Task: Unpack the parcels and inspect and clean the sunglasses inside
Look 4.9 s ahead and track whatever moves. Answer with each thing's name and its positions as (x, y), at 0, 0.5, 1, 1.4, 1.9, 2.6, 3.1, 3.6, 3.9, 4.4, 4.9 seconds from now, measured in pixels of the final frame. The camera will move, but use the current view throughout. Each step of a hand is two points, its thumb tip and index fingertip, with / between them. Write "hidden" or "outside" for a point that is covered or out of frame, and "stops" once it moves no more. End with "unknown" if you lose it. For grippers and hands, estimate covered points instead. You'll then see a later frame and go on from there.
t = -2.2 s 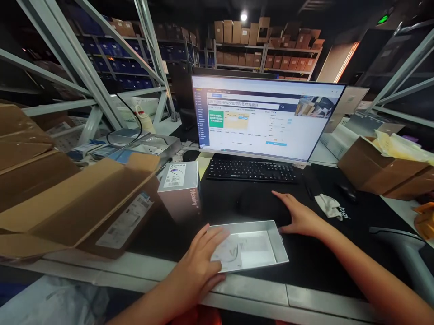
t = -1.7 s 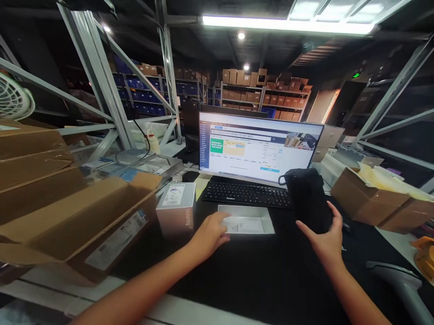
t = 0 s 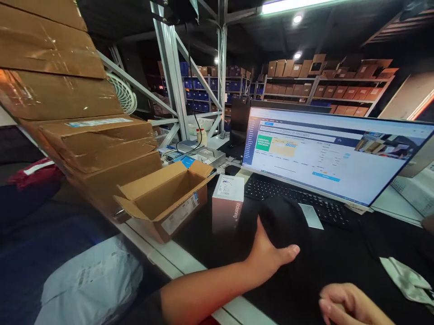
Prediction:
black zippered glasses case: (285, 235) (313, 244) (292, 229) (285, 265) (310, 255) hidden hidden hidden hidden hidden hidden
grey drawstring pouch: hidden hidden (296, 227) (293, 257) (317, 241) (340, 243) (297, 234) (303, 234) (284, 224) (299, 242) (302, 240)
white tissue wrapper: hidden hidden hidden hidden hidden hidden hidden (320, 239) (349, 234) (332, 256) (363, 242)
left hand: (298, 246)/(273, 211) (302, 272)/(291, 221) (287, 242)/(278, 226) (292, 282)/(286, 261) (306, 299)/(316, 299) (312, 279)/(291, 219) (284, 244)/(274, 218) (280, 237)/(271, 220) (277, 233)/(265, 214) (284, 249)/(280, 225) (264, 239)/(278, 235)

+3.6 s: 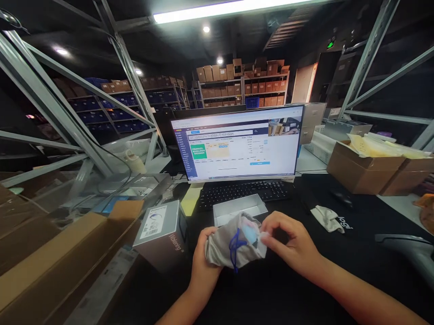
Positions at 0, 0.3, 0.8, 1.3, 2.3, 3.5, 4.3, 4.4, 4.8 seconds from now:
grey drawstring pouch: (234, 242) (227, 234) (238, 249) (239, 245) (169, 299) stops
white tissue wrapper: (254, 235) (272, 217) (267, 243) (277, 220) (242, 224) (270, 231) (263, 240) (267, 240) (262, 249)
red-framed sunglasses: hidden hidden hidden hidden (239, 223) (220, 224) (225, 223) stops
left hand: (228, 248)/(219, 233) (226, 245)/(212, 229) (235, 259)/(227, 235) (211, 262)/(222, 250) (231, 246)/(225, 229) (204, 242)/(206, 239) (206, 238)/(207, 236) (206, 238)/(206, 236) (208, 237)/(210, 236)
right hand: (264, 238)/(269, 239) (297, 195)/(299, 193) (266, 254)/(258, 250) (278, 210)/(278, 212) (260, 221)/(270, 232) (287, 236)/(283, 241) (260, 228)/(258, 231) (255, 245)/(252, 252) (268, 266)/(253, 259)

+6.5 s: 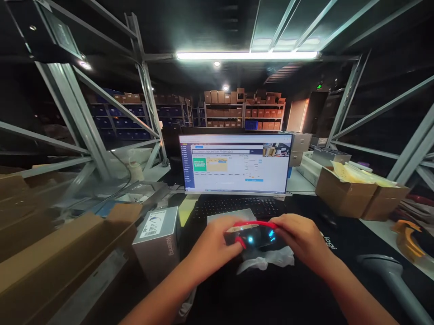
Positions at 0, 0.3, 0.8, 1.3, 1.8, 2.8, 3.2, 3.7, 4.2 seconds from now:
red-framed sunglasses: (254, 235) (245, 223) (241, 225) (236, 221) (226, 212) (231, 212) (237, 218) (240, 219) (241, 221)
off-white cleaning cloth: (312, 236) (312, 236) (318, 239) (304, 229) (285, 216) (242, 222) (240, 230) (245, 227) (245, 229)
left hand: (241, 240)/(253, 227) (232, 231)/(241, 216) (229, 232)/(239, 217) (225, 230)/(235, 215) (220, 221)/(219, 205) (225, 226)/(227, 209) (236, 232)/(231, 220) (240, 239)/(238, 228) (240, 240)/(239, 230)
right hand: (275, 227)/(268, 226) (300, 212)/(297, 209) (306, 228)/(310, 230) unknown

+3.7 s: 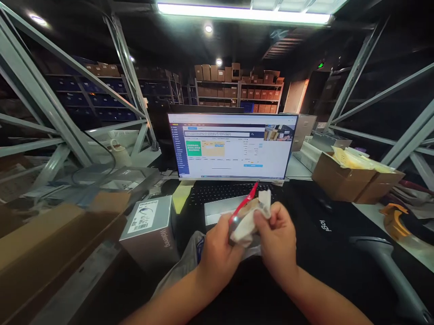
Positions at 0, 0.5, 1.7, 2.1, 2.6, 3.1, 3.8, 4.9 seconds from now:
red-framed sunglasses: (243, 209) (244, 211) (250, 212) (252, 208) (239, 216) (241, 226) (241, 226) (242, 233)
off-white cleaning cloth: (252, 221) (251, 223) (257, 217) (255, 220) (300, 187) (287, 217) (254, 216) (246, 252)
left hand: (244, 231)/(241, 220) (243, 232)/(242, 221) (243, 233)/(247, 214) (246, 232)/(247, 219) (224, 228)/(239, 205) (224, 234)/(245, 218) (232, 230)/(240, 214) (235, 234)/(240, 231)
right hand: (253, 213)/(269, 229) (250, 212)/(269, 233) (262, 200)/(277, 219) (256, 205)/(274, 220) (304, 193)/(325, 205) (295, 216)/(291, 198) (257, 217)/(258, 209) (241, 238)/(267, 247)

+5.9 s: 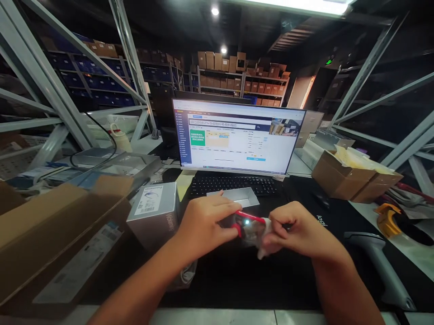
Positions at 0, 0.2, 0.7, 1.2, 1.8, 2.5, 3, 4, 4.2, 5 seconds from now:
red-framed sunglasses: (249, 226) (245, 223) (247, 226) (251, 224) (256, 220) (240, 217) (251, 200) (251, 198) (262, 200) (261, 196)
off-white cleaning cloth: (267, 238) (244, 247) (247, 246) (254, 240) (285, 231) (246, 249) (253, 224) (245, 222) (266, 217) (258, 210)
left hand: (237, 221)/(244, 215) (237, 220)/(248, 218) (241, 223)/(251, 218) (242, 223)/(251, 218) (239, 220)/(248, 211) (246, 219)/(254, 213) (251, 229)/(249, 211) (247, 216)/(251, 208) (252, 223)/(255, 214) (249, 221)/(254, 212)
right hand: (259, 240)/(289, 238) (241, 227)/(267, 242) (247, 230)/(274, 239) (247, 232)/(275, 237) (280, 236)/(298, 222) (248, 222)/(271, 234) (247, 217)/(270, 233) (241, 218)/(264, 231) (267, 199)/(285, 206) (260, 198)/(279, 209)

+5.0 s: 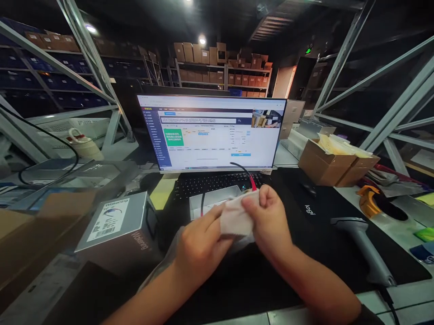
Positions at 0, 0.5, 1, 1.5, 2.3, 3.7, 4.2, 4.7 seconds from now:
red-framed sunglasses: (241, 199) (237, 222) (234, 228) (225, 242) (234, 249) (232, 244) (232, 239) (231, 247)
off-white cleaning cloth: (237, 217) (250, 209) (270, 207) (234, 253) (258, 253) (287, 188) (285, 198) (239, 225)
left hand: (230, 228)/(234, 218) (229, 231)/(234, 226) (217, 236)/(222, 238) (229, 240)/(224, 246) (229, 243)/(225, 250) (205, 239)/(210, 245) (207, 241)/(217, 243) (217, 242)/(219, 248)
right hand: (238, 203)/(262, 211) (258, 186)/(273, 195) (274, 206)/(302, 209) (234, 252)/(252, 250) (250, 258)/(276, 243) (297, 181)/(318, 191) (285, 186)/(288, 172) (242, 237)/(253, 238)

